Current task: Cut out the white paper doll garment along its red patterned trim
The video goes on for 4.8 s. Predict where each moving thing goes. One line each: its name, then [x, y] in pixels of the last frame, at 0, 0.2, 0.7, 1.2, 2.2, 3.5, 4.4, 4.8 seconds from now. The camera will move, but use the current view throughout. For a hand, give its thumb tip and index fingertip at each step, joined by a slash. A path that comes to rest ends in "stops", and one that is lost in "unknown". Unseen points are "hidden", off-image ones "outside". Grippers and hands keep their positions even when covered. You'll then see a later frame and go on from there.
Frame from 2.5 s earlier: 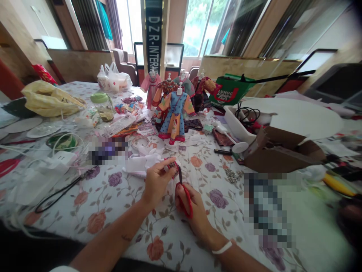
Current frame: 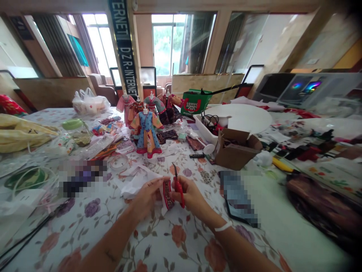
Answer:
red-handled scissors: [178, 187] [175, 184] [175, 182] [181, 180] [159, 184] [175, 205] [174, 203] [173, 203]
white paper garment with red patterned trim: [166, 194] [163, 188] [153, 192] [156, 192] [156, 197] [155, 188] [158, 192] [157, 191]
left hand: [165, 180]/[170, 177] [166, 175]/[165, 165] [154, 175]/[154, 168] [160, 183]/[160, 175] [155, 177]/[160, 179] [159, 187]/[159, 171] stops
right hand: [167, 193]/[176, 188] [165, 192]/[173, 186] [167, 187]/[173, 184] [175, 182]/[179, 181] [163, 197]/[158, 190] [166, 210]/[179, 216] [166, 205]/[178, 213] [166, 203]/[178, 212]

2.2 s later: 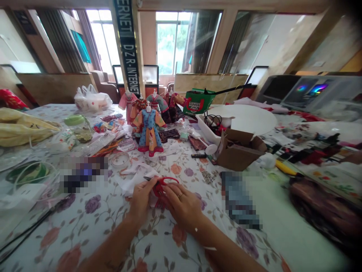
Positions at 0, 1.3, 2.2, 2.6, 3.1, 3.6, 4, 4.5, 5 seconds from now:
red-handled scissors: [161, 184] [177, 206] stops
white paper garment with red patterned trim: [158, 196] [157, 187] [159, 192] stops
left hand: [157, 176]/[162, 178] [160, 186]/[161, 170] [162, 185]/[163, 173] [161, 185]/[161, 172] [162, 187]/[162, 173] [162, 187]/[162, 173] [163, 187]/[162, 172] [160, 184]/[163, 178] [160, 185]/[162, 174]
right hand: [164, 197]/[160, 190] [168, 210]/[180, 217] [167, 205]/[179, 213] [167, 203]/[180, 212] [168, 203]/[179, 212] [169, 203]/[179, 213] [169, 203]/[181, 212] [167, 207]/[181, 213] [167, 206]/[181, 213]

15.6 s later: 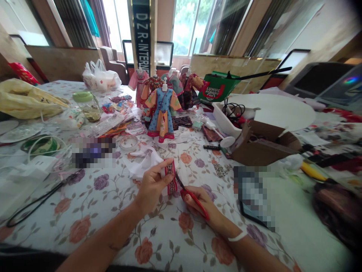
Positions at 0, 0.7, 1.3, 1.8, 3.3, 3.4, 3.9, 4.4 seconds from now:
left hand: [175, 174]/[173, 158] [177, 177]/[177, 163] [178, 178]/[176, 163] [178, 178]/[177, 163] [181, 179]/[178, 164] stops

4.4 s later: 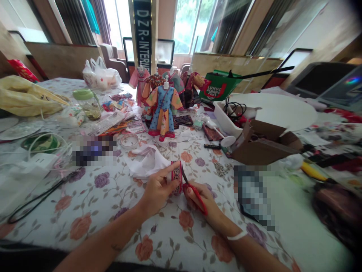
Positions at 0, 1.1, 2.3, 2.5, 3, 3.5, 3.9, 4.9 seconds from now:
white paper garment with red patterned trim: [176, 178] [177, 177] [169, 175] [169, 175] [171, 176] stops
left hand: [181, 180]/[179, 163] [183, 180]/[178, 161] [172, 169]/[172, 159] [173, 170]/[173, 160] [174, 172]/[173, 160] stops
right hand: [186, 187]/[192, 199] [185, 186]/[193, 199] [178, 192]/[190, 201] [178, 193]/[190, 201] [182, 192]/[188, 203] stops

